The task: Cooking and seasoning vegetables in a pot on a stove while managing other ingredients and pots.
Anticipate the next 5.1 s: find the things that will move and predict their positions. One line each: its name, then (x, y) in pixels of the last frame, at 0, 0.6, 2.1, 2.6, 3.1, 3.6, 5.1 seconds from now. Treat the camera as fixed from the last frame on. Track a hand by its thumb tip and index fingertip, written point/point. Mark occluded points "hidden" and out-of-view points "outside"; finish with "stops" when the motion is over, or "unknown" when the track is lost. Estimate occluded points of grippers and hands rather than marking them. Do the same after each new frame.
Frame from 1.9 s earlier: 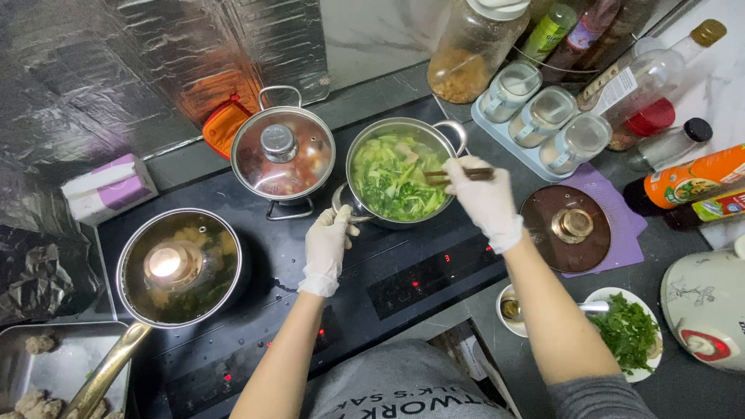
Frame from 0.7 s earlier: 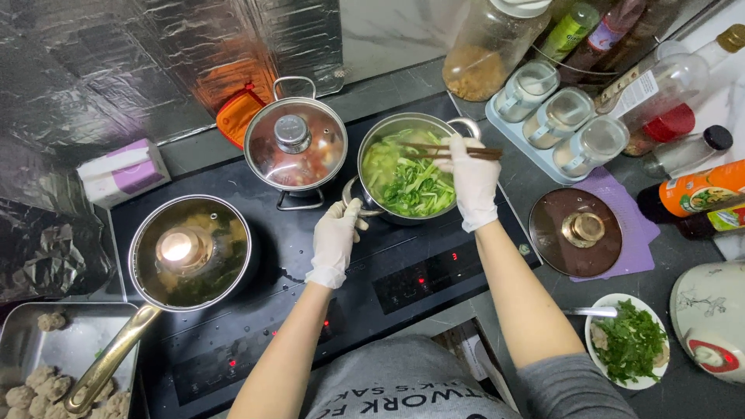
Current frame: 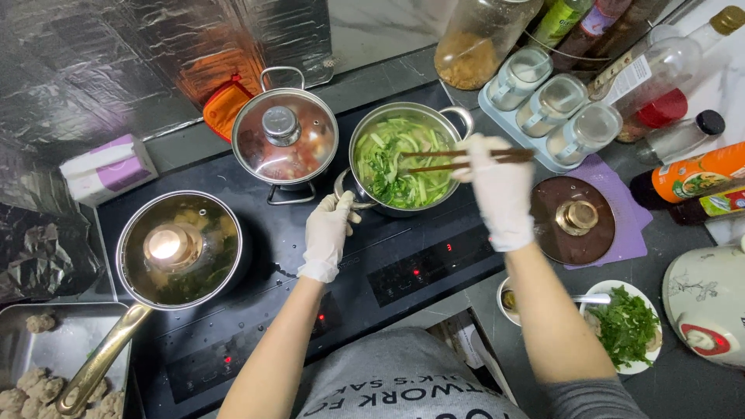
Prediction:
pair of long wooden chopsticks: (466, 159) (456, 155) (517, 178) (534, 182) (683, 377) outside (521, 312)
right hand: (467, 137)/(457, 147) (450, 142)/(448, 139) (538, 163)/(533, 166) (574, 176)/(565, 180) (734, 237)/(709, 298) outside (567, 326)/(577, 287)

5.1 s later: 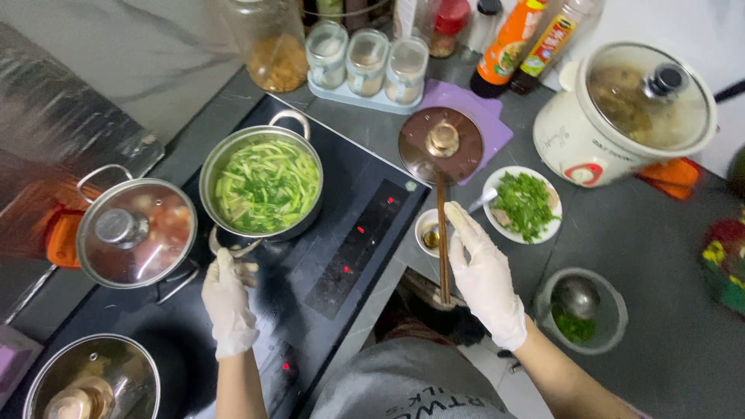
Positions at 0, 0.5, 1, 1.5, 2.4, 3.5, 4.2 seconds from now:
blue-rimmed container of beige seasoning: (367, 63) (367, 63) (367, 63) (369, 60) (315, 208) (270, 253) (256, 259)
small powder-coated seasoning spoon: hidden hidden hidden hidden (320, 200) (270, 252) (256, 221)
left hand: (223, 252)/(238, 255) (289, 288)/(311, 283) (365, 127)/(367, 131) (361, 67)/(357, 83) (319, 256)/(302, 239) (272, 305)/(266, 290) (260, 312)/(253, 298)
right hand: (457, 240)/(444, 205) (390, 170)/(372, 165) (431, 122)/(415, 122) (487, 117)/(473, 133) (330, 204)/(328, 187) (272, 248)/(285, 245) (266, 202)/(286, 199)

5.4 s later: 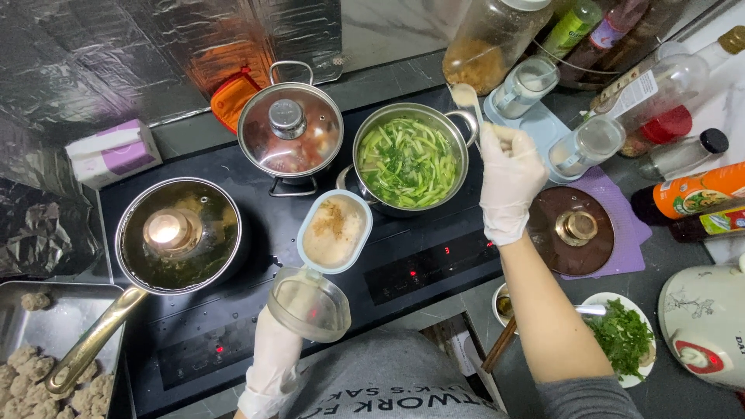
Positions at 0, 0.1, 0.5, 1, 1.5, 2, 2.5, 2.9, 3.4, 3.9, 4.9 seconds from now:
blue-rimmed container of beige seasoning: (334, 232) (333, 231) (335, 227) (351, 233) (354, 232) (359, 233) (356, 229) (348, 231) (345, 234) (341, 231) (358, 239)
small powder-coated seasoning spoon: (474, 113) (466, 127) (453, 132) (351, 244) (359, 244) (360, 256) (370, 239) (419, 181) (432, 120) (451, 130) (357, 257)
left hand: (309, 286)/(313, 272) (309, 286)/(313, 274) (311, 283)/(311, 266) (329, 284)/(326, 265) (334, 282)/(338, 275) (341, 282)/(341, 269) (338, 279)/(337, 266) (326, 279)/(324, 260) (325, 283)/(320, 265) (320, 281)/(317, 264) (336, 283)/(338, 266)
right hand: (488, 130)/(488, 132) (478, 147)/(474, 148) (469, 159)/(468, 158) (368, 259)/(379, 263) (374, 257)/(381, 262) (371, 270)/(381, 275) (386, 234)/(393, 241) (454, 173)/(467, 196) (442, 131)/(432, 130) (464, 163)/(452, 174) (370, 266)/(375, 264)

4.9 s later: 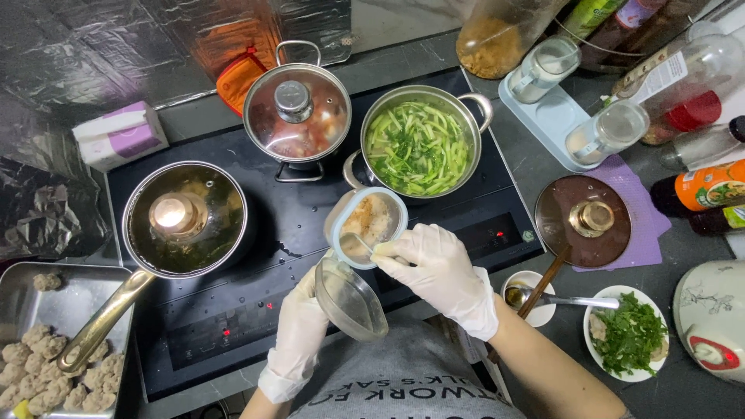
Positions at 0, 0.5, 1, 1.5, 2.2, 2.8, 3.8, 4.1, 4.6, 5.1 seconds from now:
blue-rimmed container of beige seasoning: (365, 227) (368, 226) (370, 224) (369, 225) (376, 225) (370, 221) (368, 224) (374, 231) (568, 180) (587, 97)
small powder-coated seasoning spoon: (364, 246) (367, 245) (369, 242) (371, 245) (379, 242) (385, 229) (480, 125) (404, 217) hidden hidden
left hand: (342, 271)/(344, 254) (346, 274)/(343, 250) (351, 277)/(347, 255) (350, 274)/(351, 266) (355, 267)/(358, 265) (350, 266)/(349, 252) (340, 277)/(335, 255) (337, 280)/(335, 273) (524, 173)/(509, 185) (575, 94)/(551, 110)
right hand: (377, 255)/(382, 254) (380, 256)/(384, 253) (381, 258)/(397, 262) (381, 255)/(392, 261) (387, 250)/(390, 255) (405, 223)/(410, 230) (494, 132)/(491, 143) (437, 210)/(438, 206) (710, 183)/(677, 182) outside

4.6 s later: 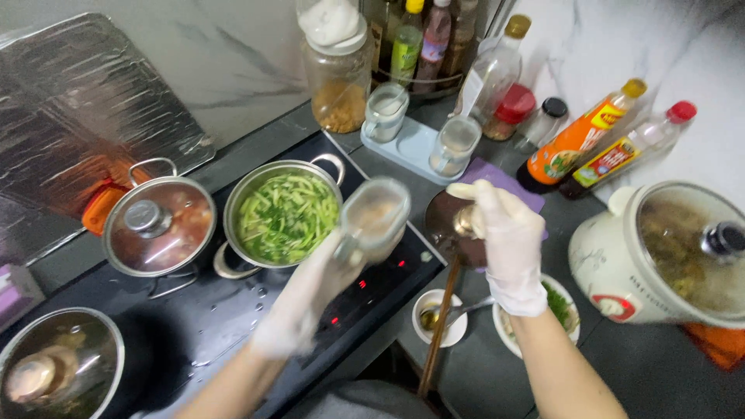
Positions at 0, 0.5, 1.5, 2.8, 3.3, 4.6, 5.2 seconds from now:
blue-rimmed container of beige seasoning: (374, 218) (421, 127) stops
blue-rimmed container of white seasoning: (385, 112) (385, 112) (375, 101) (287, 321) (288, 322) (267, 317) (266, 314)
small light blue seasoning spoon: hidden hidden hidden (291, 309) (277, 315) (291, 296) (284, 295)
left hand: (337, 224)/(354, 230) (413, 126)/(409, 141) (372, 115)/(374, 124) (279, 372)/(280, 349) (278, 379)/(280, 352) (257, 355)/(262, 338) (259, 353)/(261, 338)
right hand: (477, 184)/(460, 189) (531, 158)/(530, 204) (496, 183)/(490, 228) (304, 314)/(315, 311) (286, 331)/(288, 326) (293, 280)/(297, 287) (285, 280)/(292, 286)

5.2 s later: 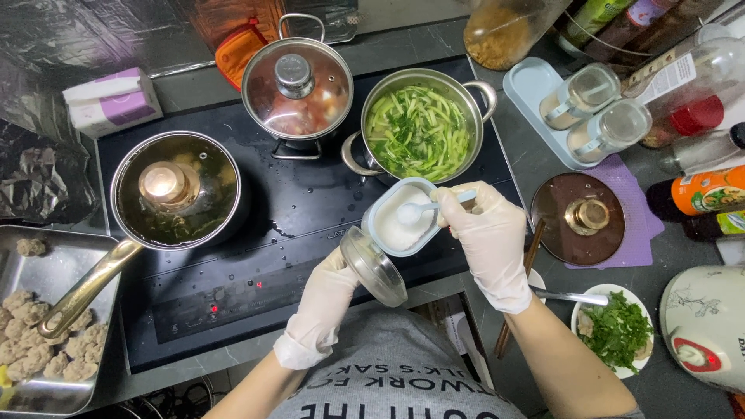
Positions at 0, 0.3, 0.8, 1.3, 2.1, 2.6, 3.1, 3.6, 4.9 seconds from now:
blue-rimmed container of white seasoning: (403, 216) (399, 216) (387, 224) (399, 222) (557, 71) (535, 46) (533, 65) stops
small light blue seasoning spoon: (431, 206) (449, 180) (468, 84) (430, 211) hidden hidden hidden hidden hidden
left hand: (383, 249)/(382, 236) (377, 252)/(375, 236) (359, 266)/(363, 255) (347, 272)/(361, 258) (550, 62)/(551, 68) (527, 38)/(526, 48) (592, 126)/(584, 114) (574, 388)/(592, 379) (587, 384)/(606, 362)
right hand: (438, 192)/(444, 201) (463, 160)/(463, 170) (464, 114)/(469, 99) (461, 195)/(445, 214) outside outside (680, 364)/(690, 350) outside outside

